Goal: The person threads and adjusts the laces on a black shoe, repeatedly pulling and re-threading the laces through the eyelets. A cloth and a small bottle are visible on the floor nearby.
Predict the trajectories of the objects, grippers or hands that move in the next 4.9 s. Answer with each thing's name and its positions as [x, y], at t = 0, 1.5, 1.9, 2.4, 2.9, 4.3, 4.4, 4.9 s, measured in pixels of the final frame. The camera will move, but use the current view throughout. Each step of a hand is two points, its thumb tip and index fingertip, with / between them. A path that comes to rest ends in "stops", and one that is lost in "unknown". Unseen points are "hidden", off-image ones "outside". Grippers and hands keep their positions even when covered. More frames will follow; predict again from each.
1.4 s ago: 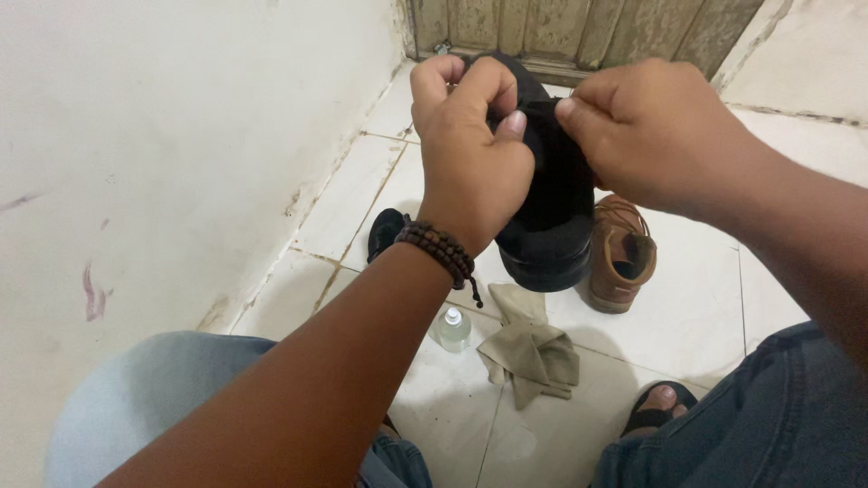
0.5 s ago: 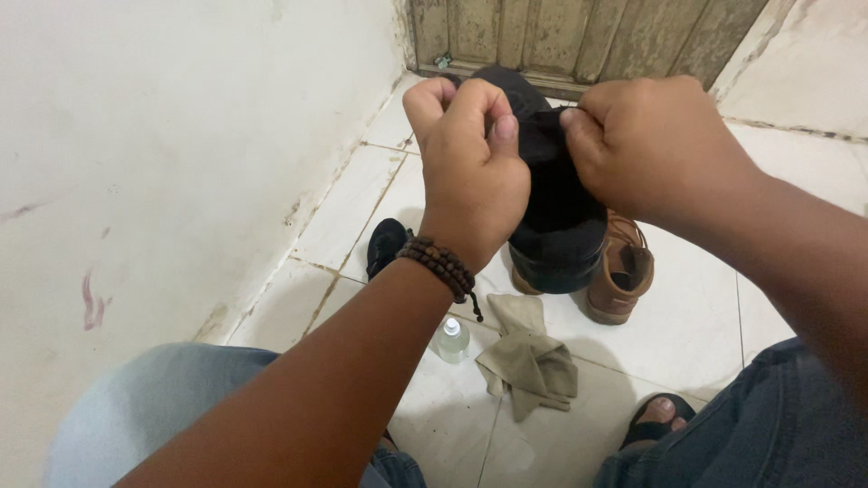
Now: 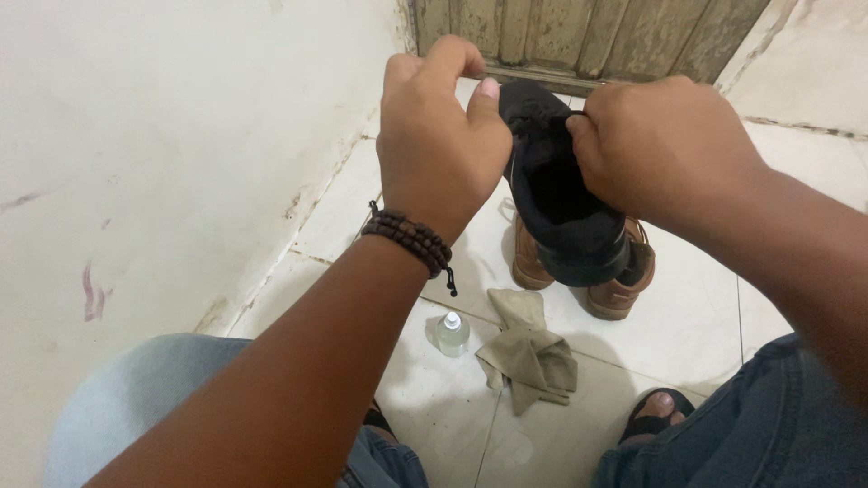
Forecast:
black shoe: [556, 183] [550, 181] [563, 164] [565, 165] [545, 190] [588, 142] [573, 137] [550, 133]
black shoelace: [522, 108] hidden [545, 113] [526, 112] hidden [583, 113] [602, 190] [523, 70]
left hand: [486, 97]/[479, 82] [530, 138]/[526, 143] [534, 120]/[540, 132] [518, 82]/[522, 131] [524, 148]/[515, 153] [577, 140]/[594, 186] [582, 227]/[602, 261] [543, 115]/[490, 114]
right hand: [577, 122]/[612, 136] [548, 129]/[586, 144] [585, 96]/[618, 115] [597, 106]/[628, 122] [541, 141]/[580, 154] [611, 86]/[636, 98] [612, 81]/[635, 94] [585, 80]/[615, 102]

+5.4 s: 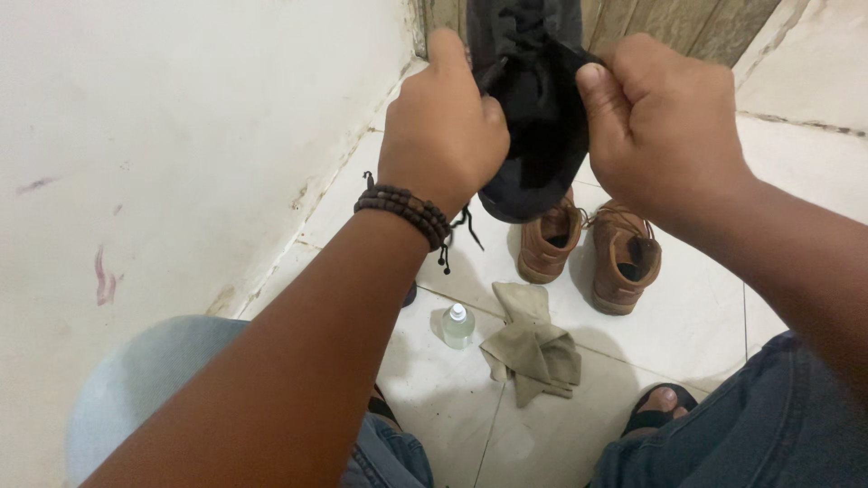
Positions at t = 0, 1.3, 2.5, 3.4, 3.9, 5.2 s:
black shoe: [532, 102] [551, 119] [551, 114] [549, 124] [532, 111] [537, 125]
black shoelace: [522, 41] [557, 62] [576, 74] [569, 74] [605, 66] [615, 72]
left hand: [483, 101]/[452, 70] [516, 123]/[496, 46] [508, 110]/[497, 36] [507, 131]/[491, 53] [484, 114]/[471, 40] [494, 118]/[495, 88]
right hand: [585, 72]/[610, 94] [583, 94]/[586, 85] [601, 63]/[587, 95] [593, 97]/[597, 89] outside/[654, 16] [687, 29]/[659, 48]

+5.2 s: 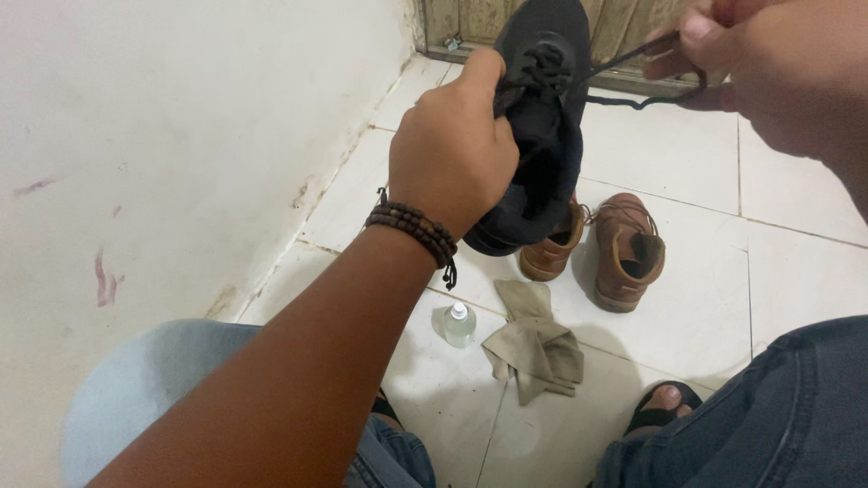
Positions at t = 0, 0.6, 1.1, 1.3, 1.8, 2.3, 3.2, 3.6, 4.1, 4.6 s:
black shoe: [538, 122] [544, 132] [531, 120] [524, 118] [527, 118] [546, 125] [541, 156] [548, 168] [557, 182] [556, 178]
black shoelace: [617, 68] [567, 80] [651, 48] [642, 31] [533, 72] [537, 71] [552, 106] [530, 202] [530, 216] [525, 127]
left hand: [494, 116]/[495, 86] [508, 131]/[499, 100] [487, 119]/[485, 87] [481, 113]/[482, 73] [487, 114]/[478, 75] [523, 109]/[503, 79] [514, 120]/[521, 111] [521, 100]/[503, 91] [521, 137]/[518, 138] [491, 87]/[505, 98]
right hand: [690, 24]/[661, 43] [585, 117]/[582, 94] [729, 35]/[720, 47] [740, 27]/[738, 45] [555, 133]/[588, 138] [588, 111]/[598, 124] [569, 138]/[573, 132] [583, 131]/[597, 131] [584, 145]/[608, 152] [588, 136]/[607, 133]

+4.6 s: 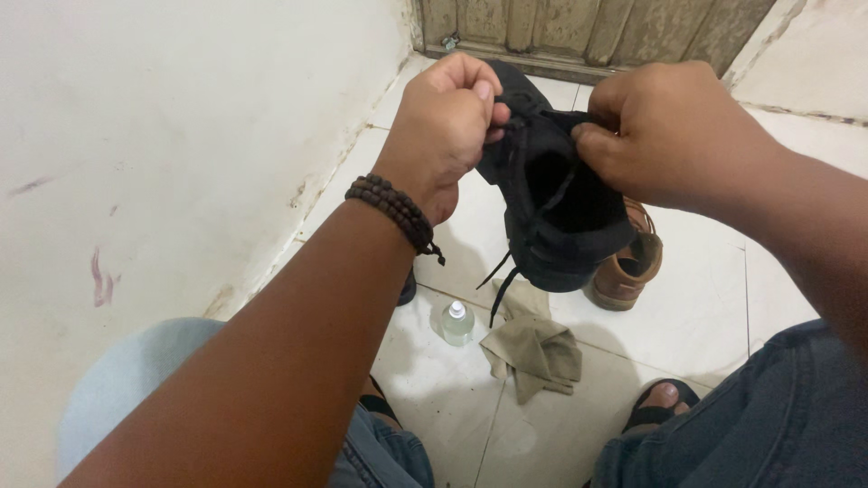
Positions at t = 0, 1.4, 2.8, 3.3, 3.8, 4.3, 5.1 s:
black shoe: [553, 176] [568, 197] [560, 183] [540, 150] [560, 175] [561, 165] [558, 172]
black shoelace: [522, 125] [540, 138] [492, 133] [536, 91] [563, 118] [571, 106] [563, 98]
left hand: [488, 84]/[503, 96] [513, 119]/[511, 134] [456, 103]/[455, 104] [520, 119]/[482, 147] [537, 146]/[516, 157] [549, 131]/[517, 159] [561, 118]/[528, 161]
right hand: [585, 134]/[605, 131] [584, 146]/[605, 143] [594, 140]/[615, 137] [573, 128]/[602, 133] [565, 143]/[577, 101] [589, 117]/[593, 113] [570, 126]/[571, 100]

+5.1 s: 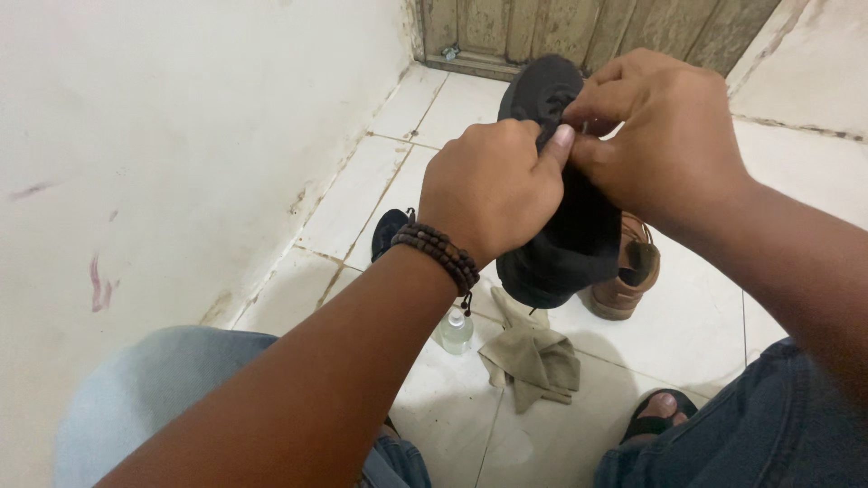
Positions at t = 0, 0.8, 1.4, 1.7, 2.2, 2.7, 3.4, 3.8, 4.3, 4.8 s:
black shoelace: [567, 111] [572, 134] [584, 109] [595, 116] [563, 110] [585, 135] [566, 122] [588, 133] [586, 149] [575, 141]
left hand: [566, 131]/[532, 172] [561, 131]/[527, 160] [551, 115]/[528, 141] [542, 115]/[517, 132] [548, 126]/[519, 142] [543, 124]/[521, 145] [552, 148]/[527, 157] [539, 117]/[517, 134] [543, 135]/[517, 153] [553, 141]/[530, 153]
right hand: [574, 138]/[575, 113] [581, 154]/[588, 136] [596, 118]/[595, 125] [621, 69]/[622, 84] [584, 127]/[584, 120] [594, 138]/[591, 152] [569, 142]/[567, 149] [611, 147]/[615, 152] [615, 52]/[576, 127] [567, 150]/[565, 155]

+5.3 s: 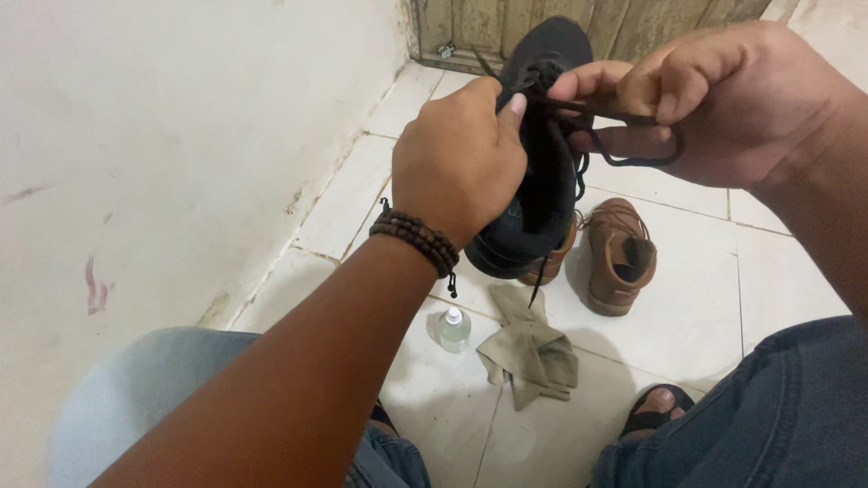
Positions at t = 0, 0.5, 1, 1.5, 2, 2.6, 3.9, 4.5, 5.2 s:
black shoe: [538, 149] [550, 171] [536, 160] [528, 155] [552, 181] [519, 145] [513, 122] [542, 130] [536, 133]
black shoelace: [604, 117] [559, 137] [602, 137] [609, 125] [557, 133] [650, 179] [553, 145] [548, 90] [533, 82]
left hand: [519, 99]/[499, 118] [533, 142]/[514, 147] [521, 115]/[499, 135] [515, 113]/[493, 132] [538, 142]/[518, 159] [496, 98]/[474, 122] [480, 87]/[460, 105] [520, 109]/[497, 118] [512, 115]/[495, 76]
right hand: [670, 107]/[688, 113] [554, 141]/[561, 153] [624, 144]/[617, 146] [592, 67]/[568, 108] [558, 151]/[564, 159] [650, 49]/[620, 87] [615, 123]/[590, 144] [556, 138]/[561, 137] [569, 100]/[603, 103]

